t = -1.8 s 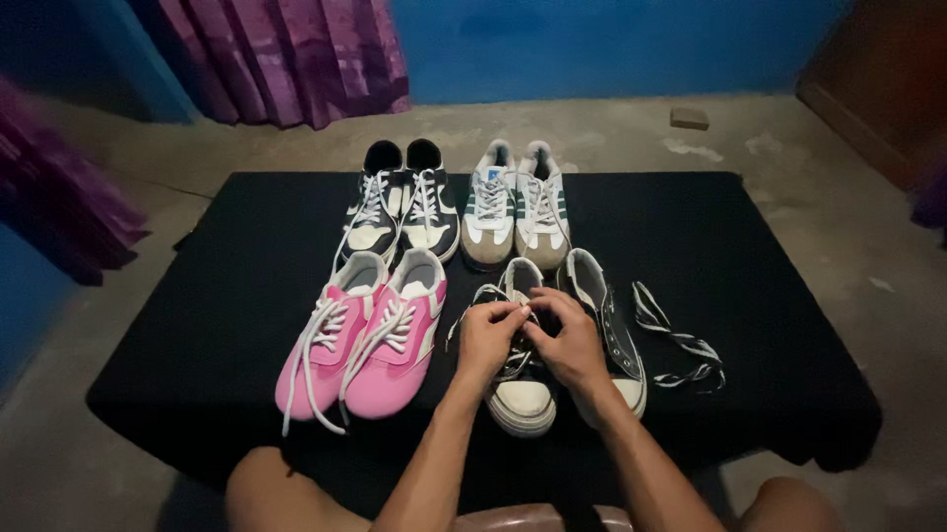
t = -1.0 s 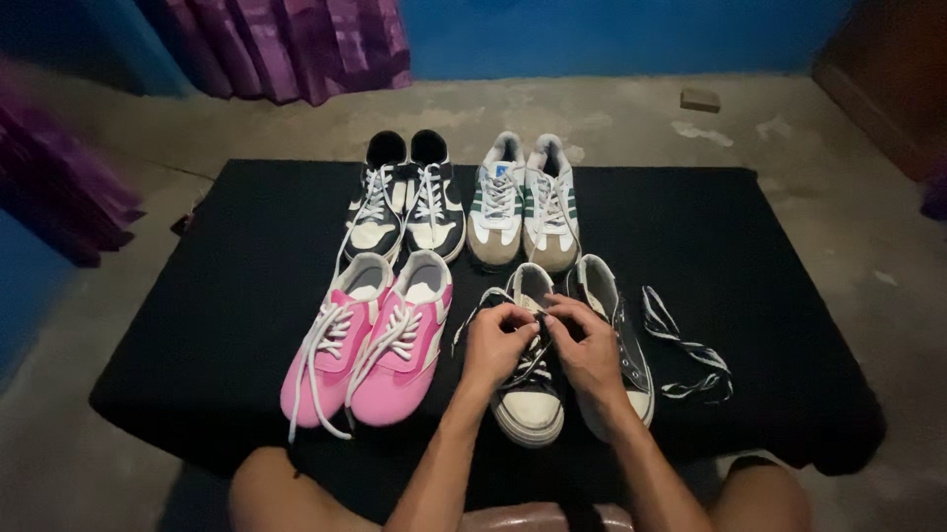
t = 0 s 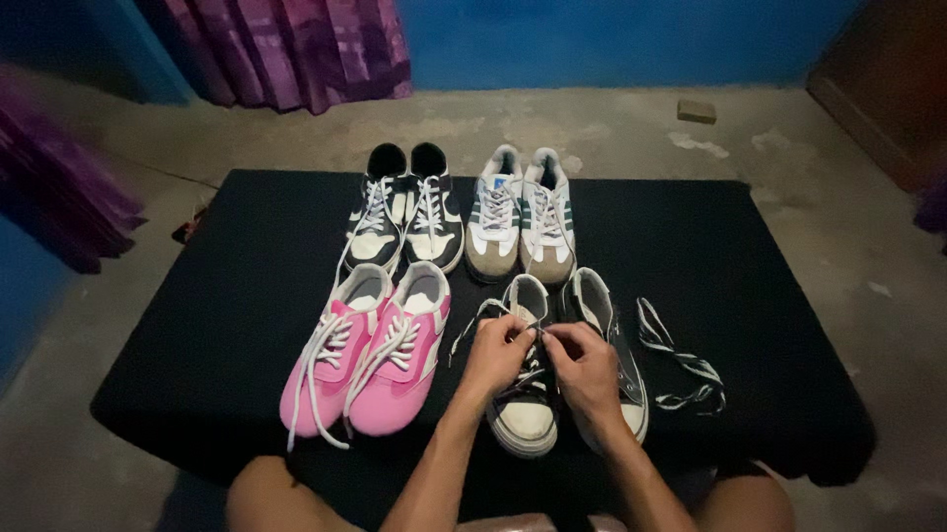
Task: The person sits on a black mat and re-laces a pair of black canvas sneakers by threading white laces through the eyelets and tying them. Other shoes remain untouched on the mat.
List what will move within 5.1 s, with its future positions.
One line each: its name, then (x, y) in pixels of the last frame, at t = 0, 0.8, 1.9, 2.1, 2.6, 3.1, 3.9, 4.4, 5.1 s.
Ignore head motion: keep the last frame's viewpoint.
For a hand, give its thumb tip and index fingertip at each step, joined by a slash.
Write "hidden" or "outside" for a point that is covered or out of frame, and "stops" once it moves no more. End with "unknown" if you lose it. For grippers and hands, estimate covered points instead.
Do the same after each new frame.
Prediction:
black-and-white shoelace: (530, 346) (526, 348) (503, 326) (494, 323) (475, 324) (497, 329) (524, 348) (524, 348) (516, 340)
left hand: (531, 332)/(524, 333) (525, 335)/(530, 333) (458, 312)/(457, 308) (427, 314)/(426, 311) (347, 316)/(347, 313) (439, 317)/(439, 315) (524, 345)/(524, 331) (519, 327)/(522, 320) (514, 345)/(513, 337)

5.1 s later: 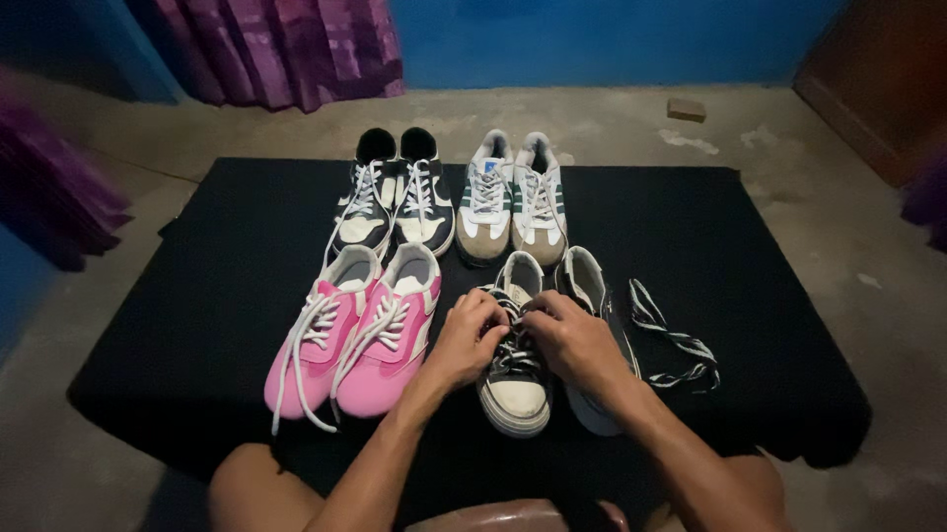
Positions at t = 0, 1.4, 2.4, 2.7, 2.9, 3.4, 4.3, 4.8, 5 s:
black-and-white shoelace: (509, 325) (503, 314) (520, 339) (517, 365) (515, 346) stops
left hand: (507, 330)/(505, 322) (505, 344)/(498, 330) (492, 343)/(487, 341) (512, 422)/(507, 400) (520, 435)/(482, 383) (559, 425)/(479, 355) (556, 416)/(472, 346) (552, 408)/(473, 341) (554, 408)/(472, 344)
right hand: (538, 336)/(526, 322) (520, 322)/(533, 307) (530, 438)/(502, 407) (529, 332)/(514, 318) (525, 304)/(518, 295) (519, 315)/(522, 316) (519, 302)/(522, 305) (510, 287)/(507, 291) (506, 289)/(501, 290)

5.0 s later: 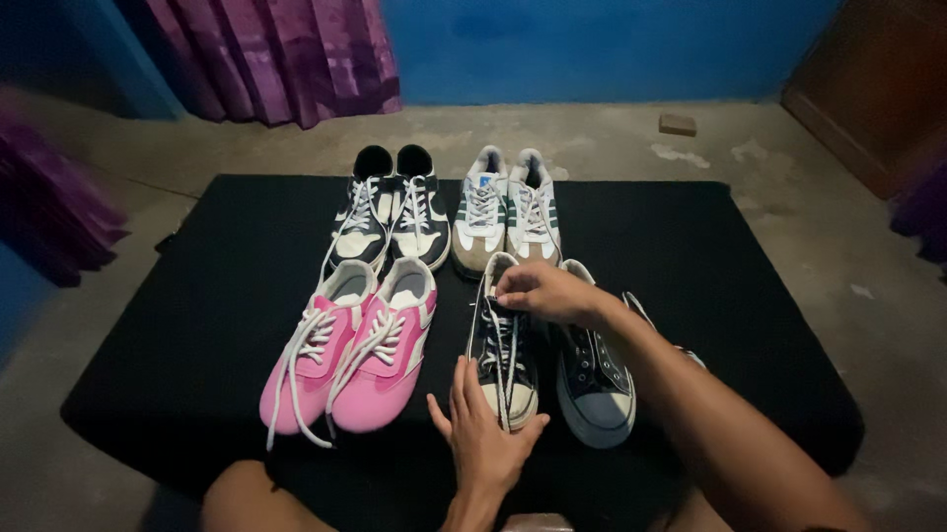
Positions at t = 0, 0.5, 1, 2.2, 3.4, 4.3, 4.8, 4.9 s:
black canvas sneaker, laced: (503, 344) (508, 347) (503, 347) (480, 341) stops
black canvas sneaker, unlaced: (593, 359) (593, 359) (589, 350) (556, 352) stops
left hand: (547, 419)/(467, 355) (552, 428)/(473, 360) (542, 424)/(470, 363) (503, 424)/(462, 377) (565, 456)/(546, 400) stops
right hand: (500, 300)/(495, 302) (589, 307)/(591, 291) (560, 324)/(573, 311) (681, 366)/(665, 342) (632, 395)/(627, 380) (627, 392)/(629, 375) stops

